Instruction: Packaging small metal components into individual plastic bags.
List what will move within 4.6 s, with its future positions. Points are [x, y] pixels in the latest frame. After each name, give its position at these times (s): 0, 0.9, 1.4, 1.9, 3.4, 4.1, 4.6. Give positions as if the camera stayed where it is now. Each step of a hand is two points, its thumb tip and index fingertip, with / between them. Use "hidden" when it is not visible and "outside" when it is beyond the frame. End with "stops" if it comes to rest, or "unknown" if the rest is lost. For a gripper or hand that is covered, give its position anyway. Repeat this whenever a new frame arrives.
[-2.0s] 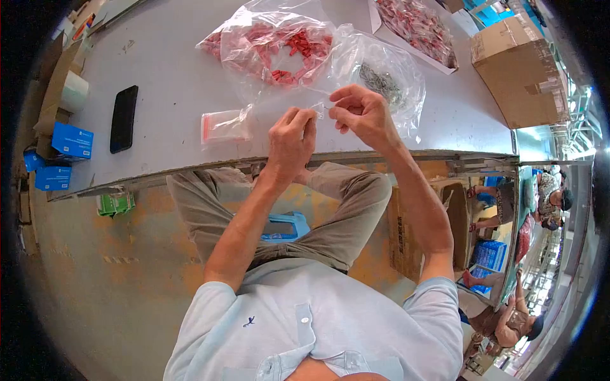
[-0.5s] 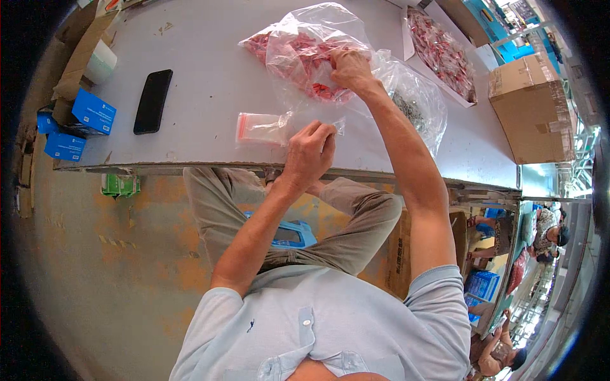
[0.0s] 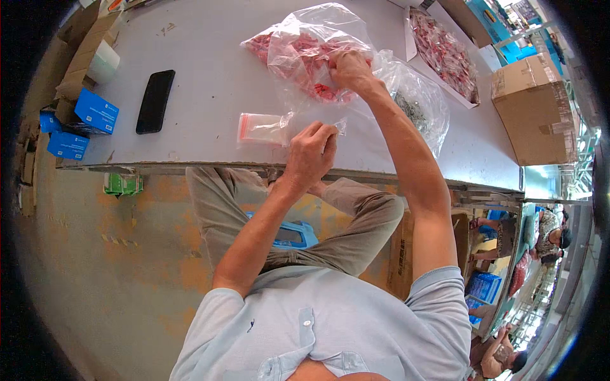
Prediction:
small clear zip bag: [337, 128] [339, 130] [339, 130] [341, 130] [329, 146] [344, 156] [363, 164]
left hand: [331, 136]/[334, 133] [334, 136]/[335, 132] [333, 136]/[336, 131] [335, 137]/[336, 133] [321, 141]/[321, 136] [344, 144]/[341, 143] [354, 156]/[355, 152]
right hand: [335, 71]/[335, 67] [346, 95]/[348, 91] [329, 59]/[332, 51] [347, 112]/[346, 107] [342, 143]/[341, 138] [357, 155]/[356, 151] [374, 161]/[372, 157]

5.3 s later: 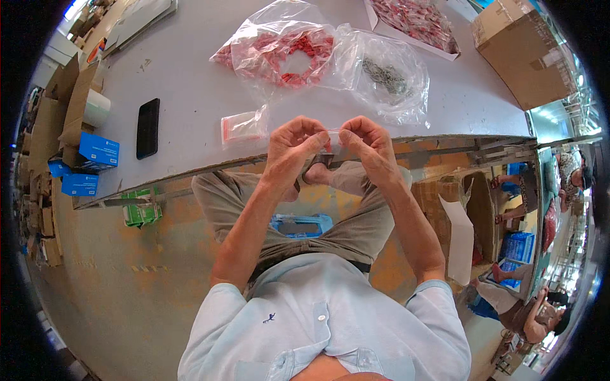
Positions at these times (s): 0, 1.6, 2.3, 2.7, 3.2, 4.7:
small clear zip bag: [332, 143] [345, 149] [397, 183] [404, 189] [399, 197] [402, 204]
left hand: [324, 135]/[324, 132] [332, 133]/[331, 138] [393, 168]/[392, 170] [398, 168]/[396, 170] [403, 181]/[397, 183] [409, 196]/[402, 198]
right hand: [342, 133]/[339, 134] [358, 144]/[354, 145] [408, 185]/[404, 185] [418, 194]/[414, 193] [412, 199]/[408, 197] [409, 202]/[407, 201]

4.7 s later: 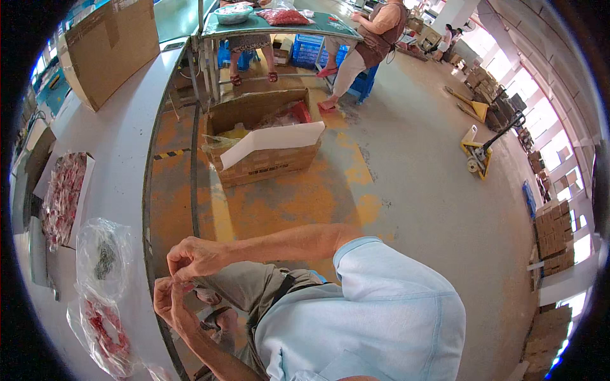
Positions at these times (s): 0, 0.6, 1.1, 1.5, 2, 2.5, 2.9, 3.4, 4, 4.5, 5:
small clear zip bag: [182, 285] [186, 309] [172, 332] hidden hidden hidden hidden hidden hidden hidden hidden
small clear zip bag: hidden hidden hidden hidden hidden [159, 374] [158, 364] [154, 354] [137, 343] [153, 346] [148, 346]
left hand: [174, 281]/[178, 284] [178, 296]/[178, 301] [170, 338]/[168, 337] [173, 358]/[171, 355] outside outside outside outside [167, 373]/[165, 372] [157, 356]/[157, 353] [150, 347]/[154, 350]
right hand: [179, 281]/[181, 278] [179, 291]/[178, 288] [168, 327]/[170, 325] [70, 235]/[70, 235] [148, 341]/[149, 344] [153, 361]/[153, 357] [151, 357]/[151, 353] [145, 348]/[145, 346] [135, 343]/[131, 340] [143, 336]/[140, 332] [148, 343]/[146, 339]

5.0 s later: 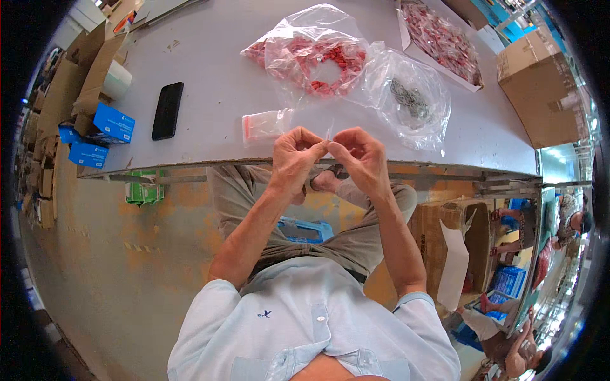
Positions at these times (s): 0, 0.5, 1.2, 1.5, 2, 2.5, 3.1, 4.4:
small clear zip bag: [329, 139] [336, 148] [342, 149] [344, 148] [343, 150] [340, 154] [347, 144] [358, 123]
left hand: [327, 141]/[321, 144] [332, 147]/[331, 147] [337, 144]/[336, 142] [338, 147]/[337, 143] [340, 145]/[337, 145] [338, 145]/[333, 144] [339, 149]/[342, 143] [346, 130]/[348, 125]
right hand: [336, 143]/[337, 140] [342, 141]/[339, 143] [348, 143]/[344, 146] [350, 148]/[348, 145] [349, 143]/[345, 145] [347, 144]/[350, 144] [356, 145]/[358, 147] [397, 96]/[395, 91]

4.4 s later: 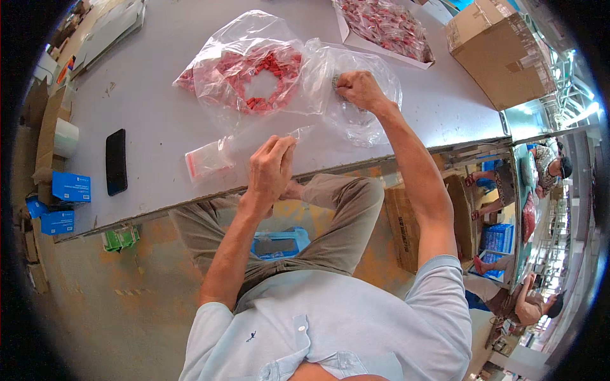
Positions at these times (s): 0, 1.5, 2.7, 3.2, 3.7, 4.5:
small clear zip bag: [301, 134] [291, 135] [294, 132] [292, 118] [294, 131] [287, 130]
left hand: [291, 144]/[291, 139] [291, 146]/[290, 142] [288, 143]/[289, 136] [277, 133]/[278, 129] [290, 142]/[289, 137] [286, 141]/[285, 135]
right hand: [342, 92]/[339, 87] [293, 126]/[294, 125] [297, 122]/[293, 123] [315, 107]/[310, 108] [283, 87]/[282, 81] [279, 99]/[276, 93]

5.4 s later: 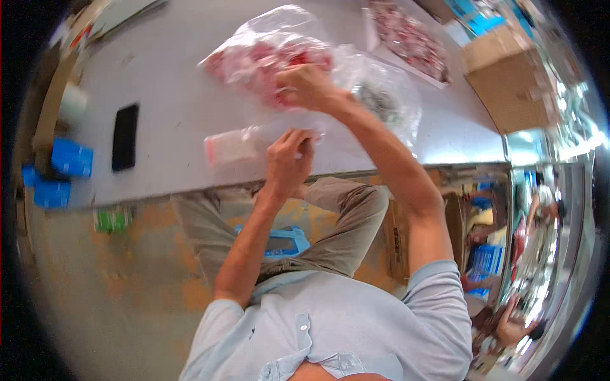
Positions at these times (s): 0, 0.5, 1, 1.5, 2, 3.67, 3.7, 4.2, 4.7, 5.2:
small clear zip bag: [315, 136] [305, 133] [294, 135] [292, 130] [301, 133] [346, 186] [353, 188] [372, 203] [372, 215] [357, 206]
left hand: [307, 141]/[310, 135] [292, 137]/[294, 132] [291, 133]/[292, 126] [291, 132]/[290, 124] [297, 138]/[298, 130] [342, 166]/[340, 165] [346, 168]/[344, 167] [370, 189]/[365, 187] [369, 199]/[365, 198] [349, 194]/[347, 193]
right hand: [283, 95]/[281, 93] [264, 101]/[258, 95] [260, 92]/[261, 82] [305, 133]/[308, 129] [314, 138]/[317, 137] [365, 182]/[364, 177] [368, 185]/[367, 180] [382, 206]/[383, 201] [384, 217]/[384, 212] [367, 213]/[368, 210]

